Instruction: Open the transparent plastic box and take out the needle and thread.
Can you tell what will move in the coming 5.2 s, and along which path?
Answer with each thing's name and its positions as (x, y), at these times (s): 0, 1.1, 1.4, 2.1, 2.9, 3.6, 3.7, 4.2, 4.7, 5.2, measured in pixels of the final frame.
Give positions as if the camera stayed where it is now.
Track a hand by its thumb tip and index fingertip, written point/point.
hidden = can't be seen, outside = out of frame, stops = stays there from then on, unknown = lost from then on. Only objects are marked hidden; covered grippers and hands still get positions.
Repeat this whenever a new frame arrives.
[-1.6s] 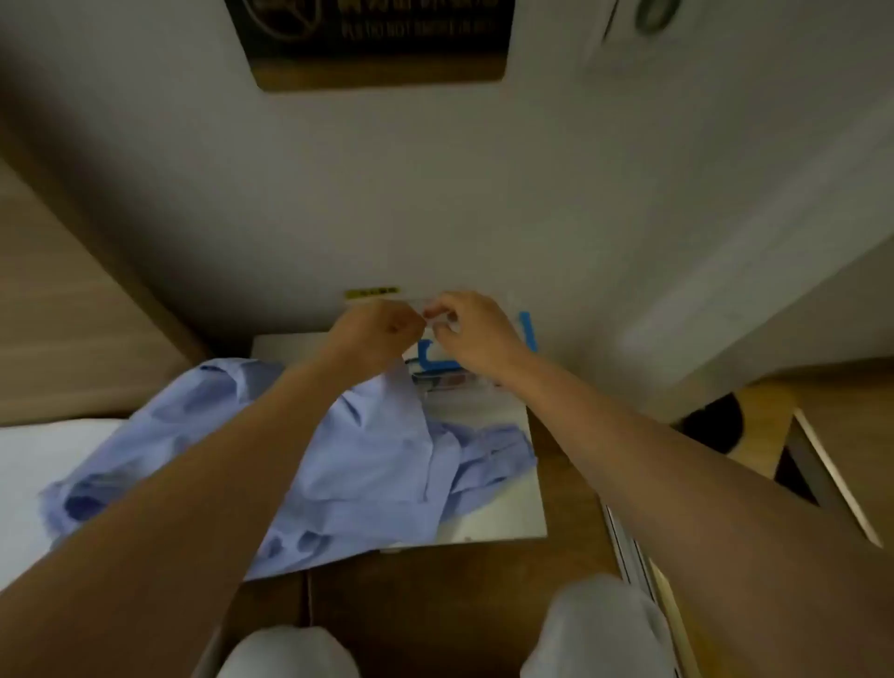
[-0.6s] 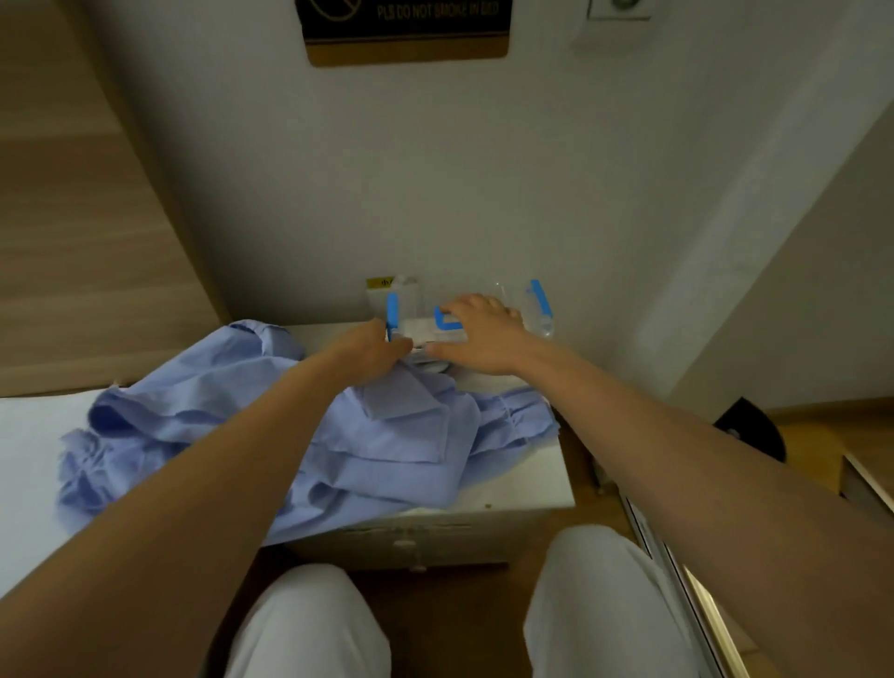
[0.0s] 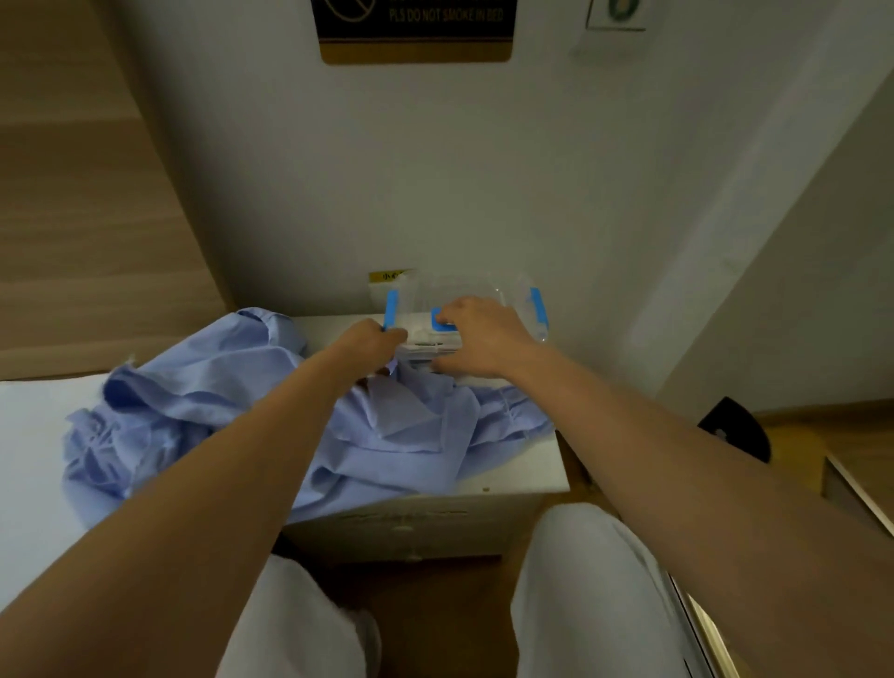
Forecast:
transparent plastic box with blue latches: (461, 348) (461, 341) (465, 341) (466, 346) (466, 334) (475, 328) (475, 323) (465, 339) stops
transparent lid with blue handle: (461, 310) (465, 304) (466, 304) (462, 311) (480, 194) (340, 332) (323, 348) (315, 321) stops
left hand: (403, 331)/(395, 347) (464, 313)/(436, 289) (480, 321)/(445, 293) (436, 310)/(386, 299) (387, 257)/(392, 285) unknown
right hand: (432, 360)/(436, 317) (524, 303)/(538, 292) (530, 305)/(538, 316) (483, 350)/(480, 323) (507, 217)/(509, 201) (404, 326)/(412, 314) (396, 356)/(414, 353) (475, 316)/(472, 310) (502, 339)/(494, 337) (492, 356)/(498, 353)

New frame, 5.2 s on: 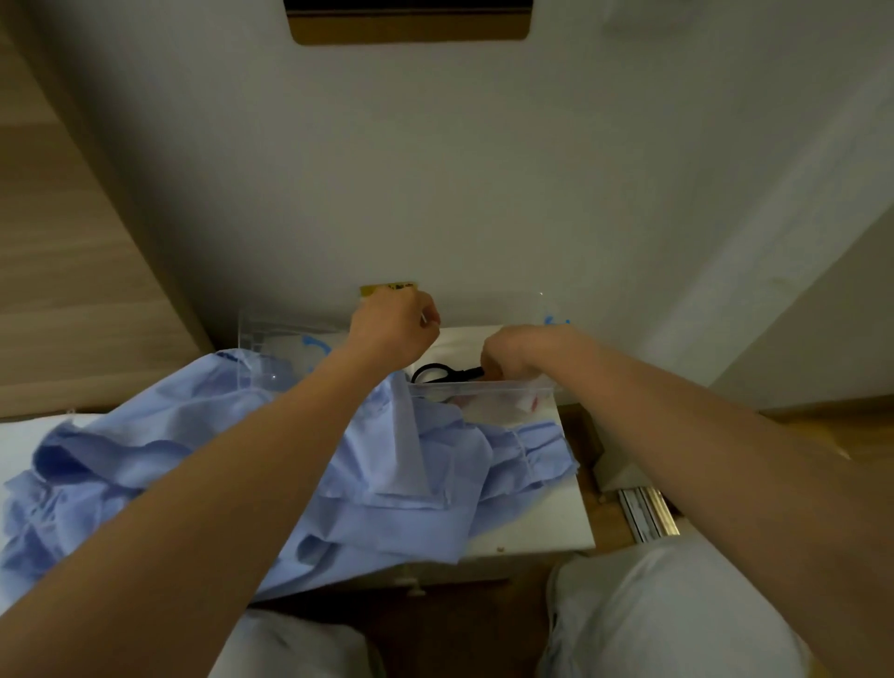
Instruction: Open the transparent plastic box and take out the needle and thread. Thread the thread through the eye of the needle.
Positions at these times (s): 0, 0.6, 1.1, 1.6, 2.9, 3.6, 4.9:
transparent plastic box with blue latches: (468, 363) (468, 363) (468, 363) (468, 363) (514, 350) (522, 341) (522, 341)
light blue shirt: (332, 479) (332, 479) (332, 479) (332, 479) (332, 479) (302, 481) (240, 483)
small spool of white thread: hidden (492, 363) (472, 328) hidden (401, 354) (344, 390) (365, 389)
left hand: (428, 319)/(434, 320) (438, 320)/(442, 324) (464, 338)/(457, 322) (363, 329)/(368, 349) (399, 375)/(397, 369) (343, 387)/(332, 379) (372, 389)/(380, 383)
right hand: (502, 383)/(507, 377) (509, 349)/(492, 348) (498, 330)/(486, 315) (442, 331)/(446, 330) (468, 342)/(494, 357) (404, 425)/(411, 423) (378, 382)/(382, 399)

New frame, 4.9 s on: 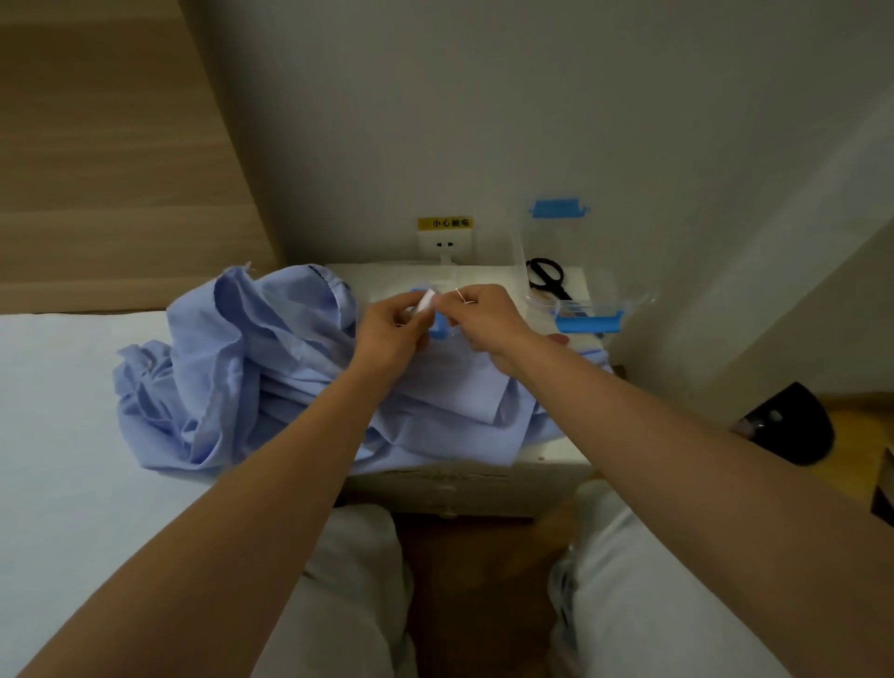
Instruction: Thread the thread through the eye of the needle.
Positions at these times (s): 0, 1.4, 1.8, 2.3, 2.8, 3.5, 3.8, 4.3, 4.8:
small spool of white thread: (425, 302) (449, 318) (452, 318) (448, 314) (452, 310) (446, 308) (444, 306) (440, 309) (435, 303)
left hand: (432, 301)/(438, 299) (410, 307)/(423, 309) (437, 315)/(438, 314) (416, 302)/(426, 317) (404, 300)/(415, 307) (390, 286)/(407, 292) (397, 296)/(396, 286) (429, 303)/(429, 304) (416, 298)/(418, 307)
right hand: (437, 296)/(439, 313) (442, 301)/(446, 315) (443, 296)/(456, 314) (448, 291)/(450, 315) (453, 292)/(459, 311) (442, 308)/(448, 310) (445, 298)/(447, 304) (443, 299)/(447, 308) (435, 296)/(438, 298)

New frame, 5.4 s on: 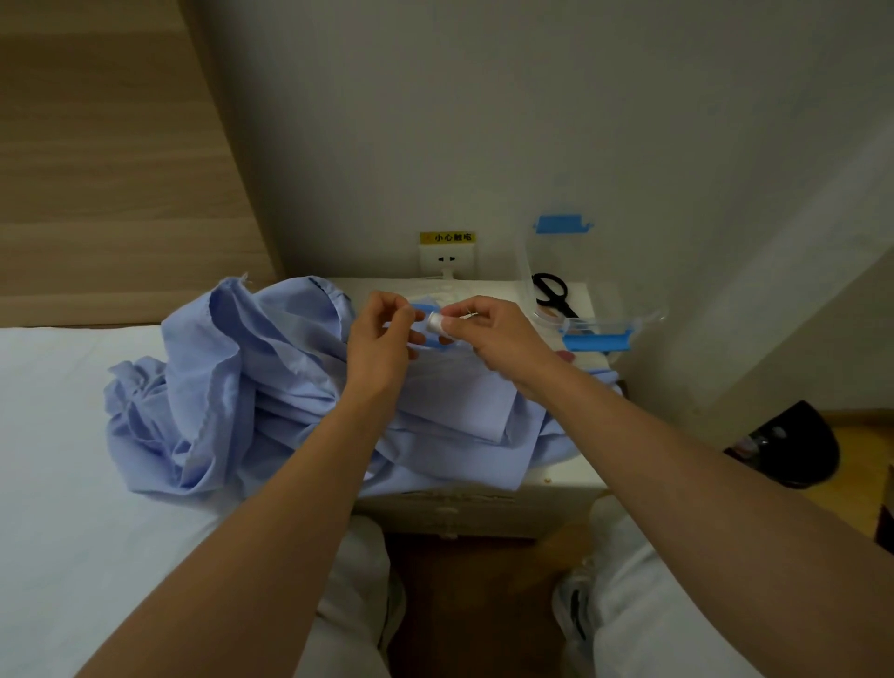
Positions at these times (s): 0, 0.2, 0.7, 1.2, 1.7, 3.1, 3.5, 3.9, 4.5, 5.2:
small spool of white thread: (436, 322) (438, 321) (443, 322) (438, 315) (408, 305) hidden hidden (415, 316) stops
left hand: (403, 307)/(409, 311) (396, 307)/(404, 310) (430, 314)/(438, 300) (419, 311)/(433, 298) (386, 314)/(399, 312) (432, 308)/(432, 314) (432, 311)/(423, 308) (404, 307)/(395, 311) (393, 314)/(392, 316) (398, 304)/(397, 296)
right hand: (438, 312)/(441, 312) (437, 316)/(439, 312) (450, 312)/(457, 317) (457, 289)/(450, 311) (471, 271)/(463, 298) (479, 285)/(452, 288) (448, 297)/(427, 316) (426, 310)/(414, 341) (432, 314)/(425, 333) (436, 302)/(431, 320)

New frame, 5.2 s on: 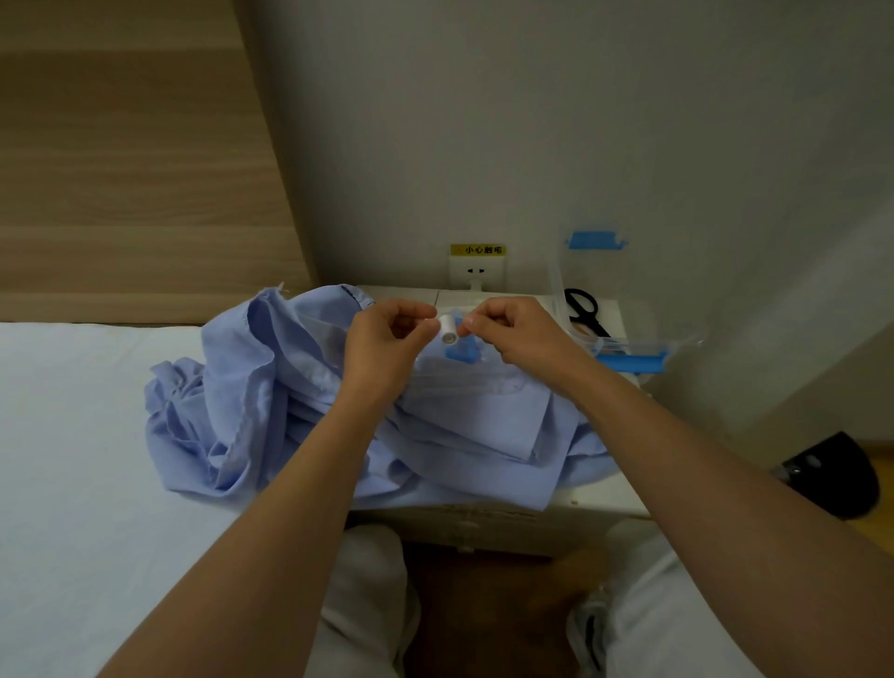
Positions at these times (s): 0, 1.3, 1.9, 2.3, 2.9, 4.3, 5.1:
thin sewing needle: (436, 303) (438, 299) (442, 299) (444, 300) (471, 310) (467, 307) (458, 296)
left hand: (431, 316)/(429, 308) (441, 310)/(443, 313) (444, 309)/(445, 313) (446, 313)/(448, 318) (469, 327)/(478, 321) (458, 306)/(461, 290) (459, 307)/(466, 307)
right hand: (469, 317)/(462, 334) (462, 320)/(464, 321) (460, 325)/(448, 322) (470, 308)/(471, 309) (480, 293)/(474, 294) (476, 310)/(472, 312) (480, 290)/(486, 291)

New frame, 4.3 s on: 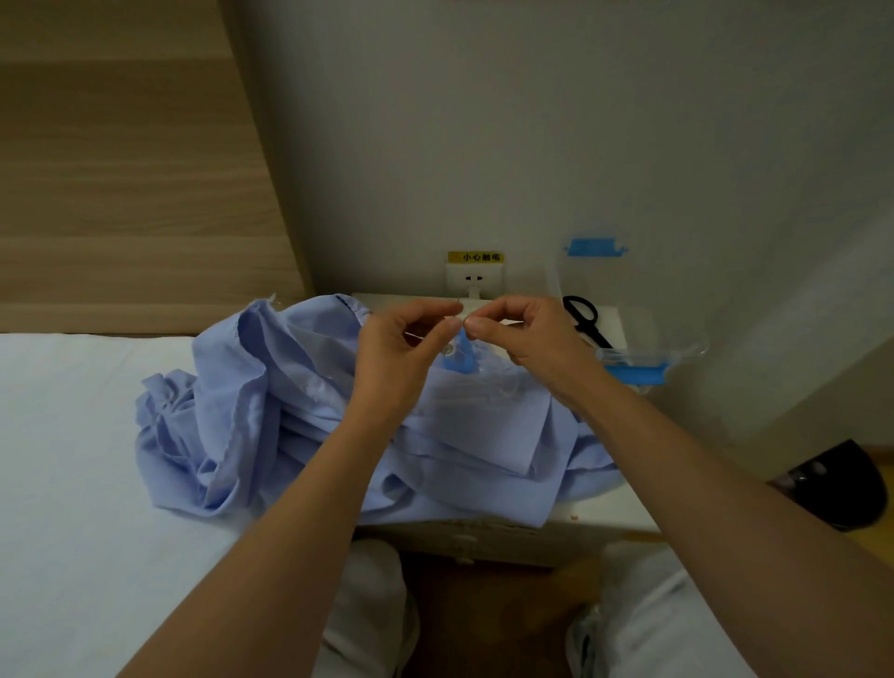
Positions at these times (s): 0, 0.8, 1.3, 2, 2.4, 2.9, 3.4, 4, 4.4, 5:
left hand: (454, 318)/(457, 301) (454, 318)/(461, 318) (474, 331)/(477, 329) (474, 330)/(475, 328) (475, 332)/(477, 328) (476, 331)/(480, 328) (474, 331)/(478, 327) (472, 328)/(474, 324) (474, 331)/(479, 324) (459, 316)/(461, 319)
right hand: (472, 322)/(468, 323) (476, 301)/(481, 302) (484, 308)/(486, 310) (479, 311)/(487, 317) (482, 311)/(488, 317) (480, 313)/(486, 318) (479, 311)/(482, 315) (477, 313)/(475, 312) (475, 310)/(474, 309) (475, 320)/(469, 324)

